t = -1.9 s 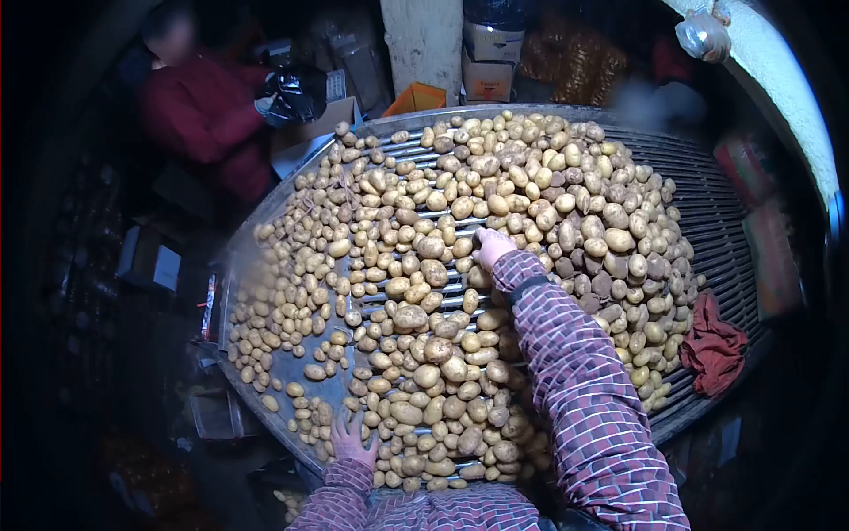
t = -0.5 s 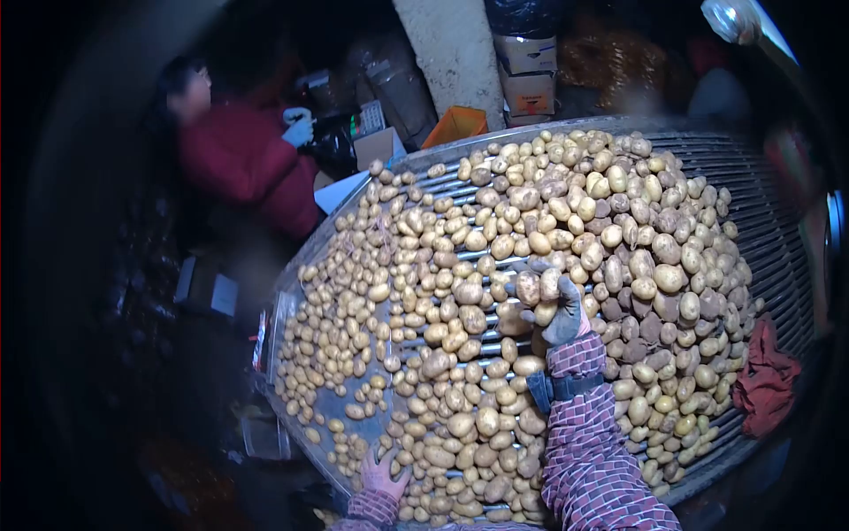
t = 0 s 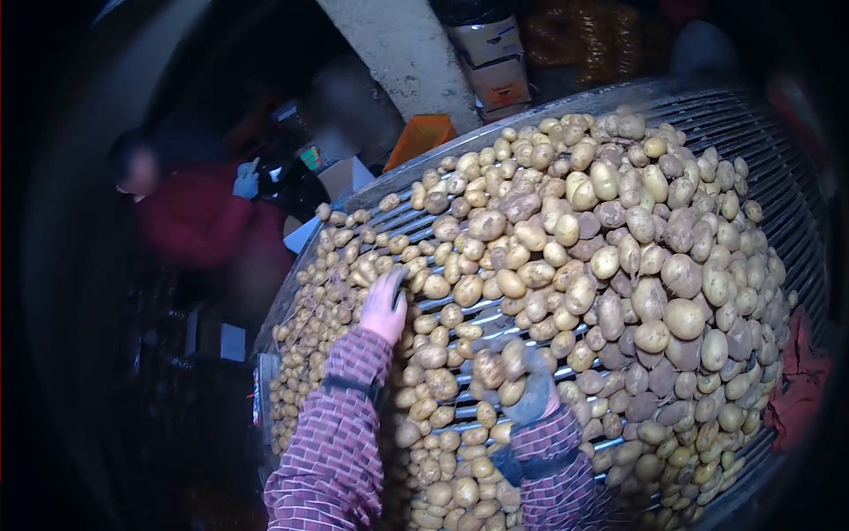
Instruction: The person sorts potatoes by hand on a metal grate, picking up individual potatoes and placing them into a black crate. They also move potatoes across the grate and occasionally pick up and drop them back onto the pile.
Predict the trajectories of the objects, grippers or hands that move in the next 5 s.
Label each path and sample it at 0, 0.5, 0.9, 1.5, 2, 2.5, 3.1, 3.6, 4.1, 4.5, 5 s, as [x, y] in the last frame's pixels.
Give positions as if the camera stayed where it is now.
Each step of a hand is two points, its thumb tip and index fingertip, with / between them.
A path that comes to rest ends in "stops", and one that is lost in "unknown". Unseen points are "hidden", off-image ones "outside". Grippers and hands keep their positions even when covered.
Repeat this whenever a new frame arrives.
handful of brownish potatoes: [503, 369] [461, 388] [451, 396] [349, 502] outside outside hidden hidden hidden hidden hidden
small yellow potato: [415, 269] [404, 272] [349, 334] [353, 497] hidden hidden hidden hidden hidden hidden hidden
left hand: [404, 296]/[404, 269] [408, 309]/[411, 282] [363, 373]/[349, 339] [347, 500]/[360, 482] outside outside unknown
right hand: [527, 347]/[511, 371] [469, 366]/[443, 373] [457, 372]/[434, 381] [326, 513]/[324, 486] outside outside outside outside outside outside outside/[532, 525]

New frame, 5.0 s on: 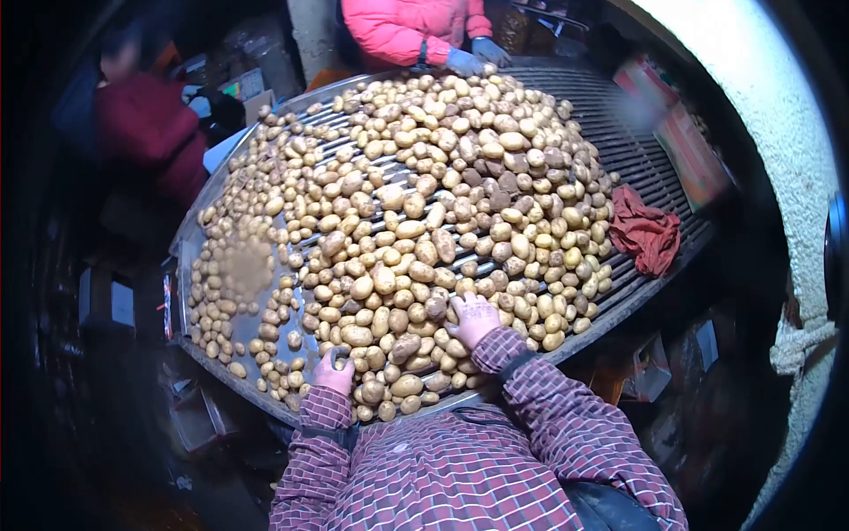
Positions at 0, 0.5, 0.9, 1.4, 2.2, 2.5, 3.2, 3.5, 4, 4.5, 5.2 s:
round dark brown potato: [436, 308] [585, 334] [544, 358] [561, 341] hidden hidden hidden hidden hidden hidden hidden
blotchy oval potato: hidden hidden hidden hidden hidden hidden [433, 326] [422, 336] [404, 367] [406, 370] [408, 360]
pair of tan potatoes: hidden hidden hidden hidden hidden hidden [368, 370] [353, 390] [319, 438] [319, 528] hidden
left hand: [351, 362]/[345, 350] [348, 333]/[342, 319] [363, 320]/[352, 300] [353, 345]/[348, 320] [352, 355]/[350, 332] [340, 384]/[334, 368] [366, 383]/[367, 353] [353, 386]/[347, 369] [283, 438]/[301, 412] outside/[312, 530] [350, 396]/[340, 382]
right hand: [446, 327]/[454, 302] [595, 312]/[583, 315] [543, 346]/[534, 340] [570, 323]/[553, 325] [658, 330]/[650, 321] [470, 330]/[461, 310] [441, 293]/[410, 308] [430, 304]/[399, 315] [402, 340]/[384, 352] [403, 372]/[391, 360] [396, 365]/[398, 359]

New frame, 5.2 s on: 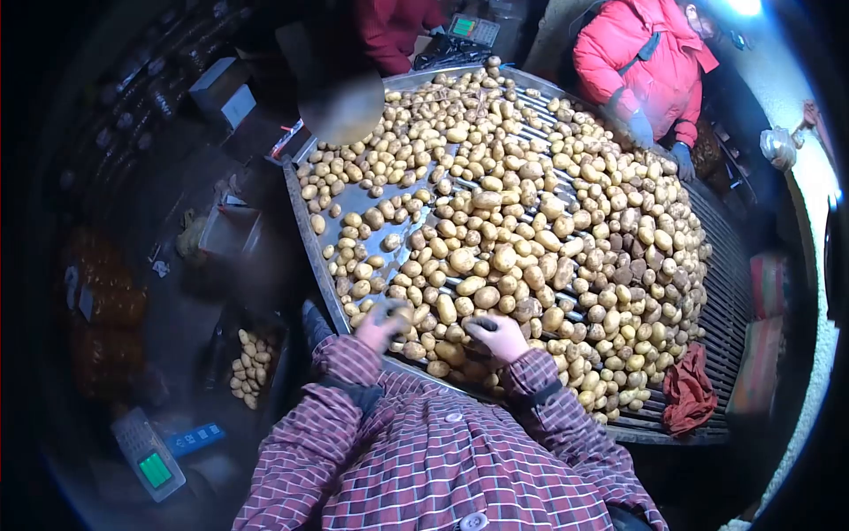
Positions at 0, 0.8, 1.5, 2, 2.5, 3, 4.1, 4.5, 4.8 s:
blotchy oval potato: [478, 332] [379, 342] hidden hidden hidden hidden hidden hidden hidden
pair of yellow potatoes: [399, 319] [363, 345] hidden hidden hidden hidden hidden hidden hidden
smooth oval yellow potato: hidden hidden hidden hidden [419, 377] [419, 356] [382, 355] [356, 353] [297, 362]
large tan potato: hidden hidden hidden hidden [468, 314] [465, 303] [383, 326] [350, 324] [279, 344]
left hand: [407, 320]/[406, 304] [350, 314]/[375, 303] [280, 338]/[287, 326] [404, 330]/[410, 324] [426, 366]/[433, 360] [434, 330]/[440, 307] [379, 309]/[405, 310] [338, 305]/[363, 308] [259, 339]/[279, 326]
right hand: [468, 328]/[469, 326] [371, 331]/[362, 295] [485, 344]/[487, 333] [441, 361]/[437, 343] [458, 326]/[464, 308] [474, 302]/[468, 295] [459, 294]/[459, 267] [453, 274]/[456, 256] [453, 237]/[448, 219]

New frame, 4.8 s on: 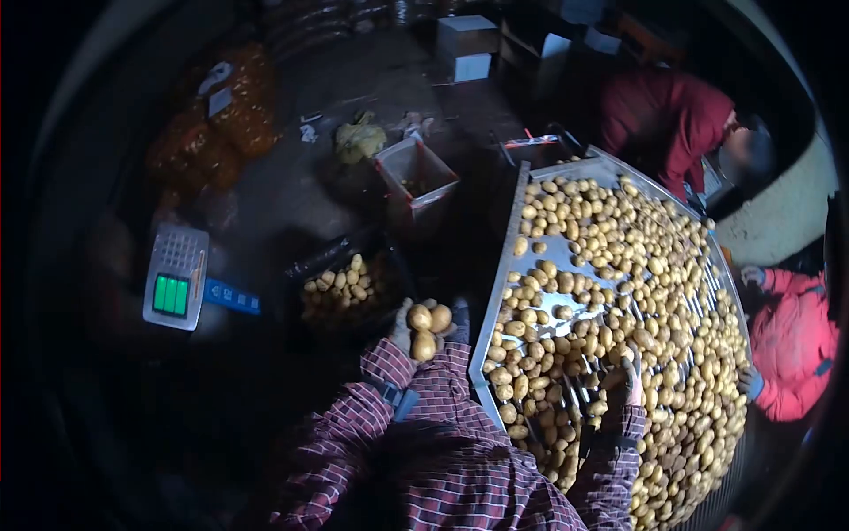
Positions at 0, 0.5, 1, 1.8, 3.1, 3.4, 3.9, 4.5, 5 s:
medium yellow potato: hidden hidden hidden hidden [551, 400] [561, 430] [552, 421] [393, 336] hidden
large round potato: hidden hidden hidden hidden [635, 422] [634, 417] [616, 400] [391, 310] hidden
left hand: [406, 299]/[432, 303] [308, 302]/[318, 305] [545, 436]/[576, 418] [511, 369]/[532, 357] [555, 415]/[556, 401] [552, 443]/[566, 426] [546, 438]/[564, 421] [374, 297]/[392, 299] [318, 287]/[324, 288]
right hand: [627, 358]/[627, 339] [556, 331]/[545, 313] [556, 490]/[589, 484] [544, 440]/[561, 421] [643, 459]/[642, 449] [618, 414]/[629, 415] [604, 404]/[620, 391] [615, 370]/[600, 362] [586, 350]/[571, 337]

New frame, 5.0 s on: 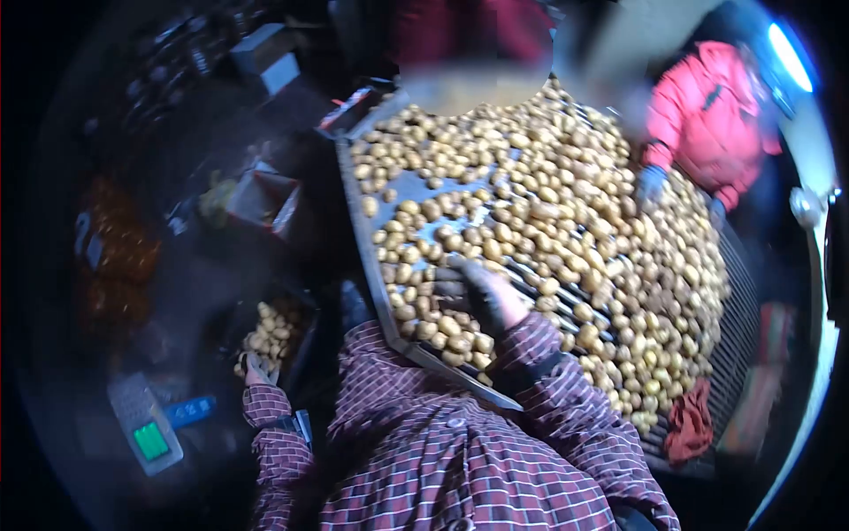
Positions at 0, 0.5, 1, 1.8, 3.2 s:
left hand: [244, 353]/[251, 350] [466, 362]/[483, 335] [496, 358]/[510, 338] [525, 325]/[537, 312] [285, 304]/[289, 297]
right hand: [461, 265]/[444, 261] [562, 395]/[567, 384] [548, 379]/[543, 373] [533, 365]/[546, 349] [548, 289]/[534, 282]

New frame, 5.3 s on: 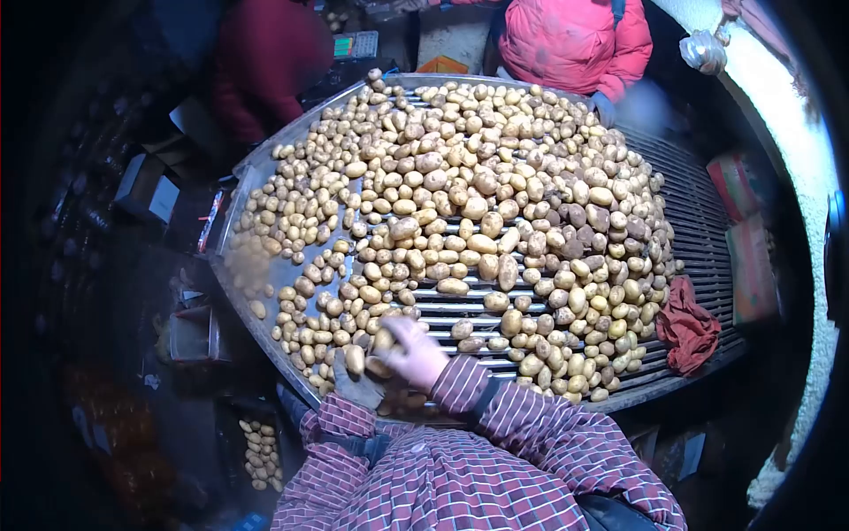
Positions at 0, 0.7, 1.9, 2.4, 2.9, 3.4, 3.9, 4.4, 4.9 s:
handful of oval potatoes: [367, 360] [364, 363] [249, 463] hidden hidden hidden hidden hidden hidden
left hand: [401, 376]/[384, 342] [384, 377]/[388, 363] [239, 456]/[244, 443] [335, 315]/[309, 286] [351, 313]/[327, 286] [359, 321]/[338, 289] stops
right hand: [380, 353]/[383, 320] [499, 290]/[501, 276] [289, 382]/[289, 357] [393, 374]/[380, 342] [397, 259]/[396, 233] [432, 343]/[431, 326] [409, 254]/[405, 230] [446, 350]/[444, 333] [438, 259]/[439, 234]

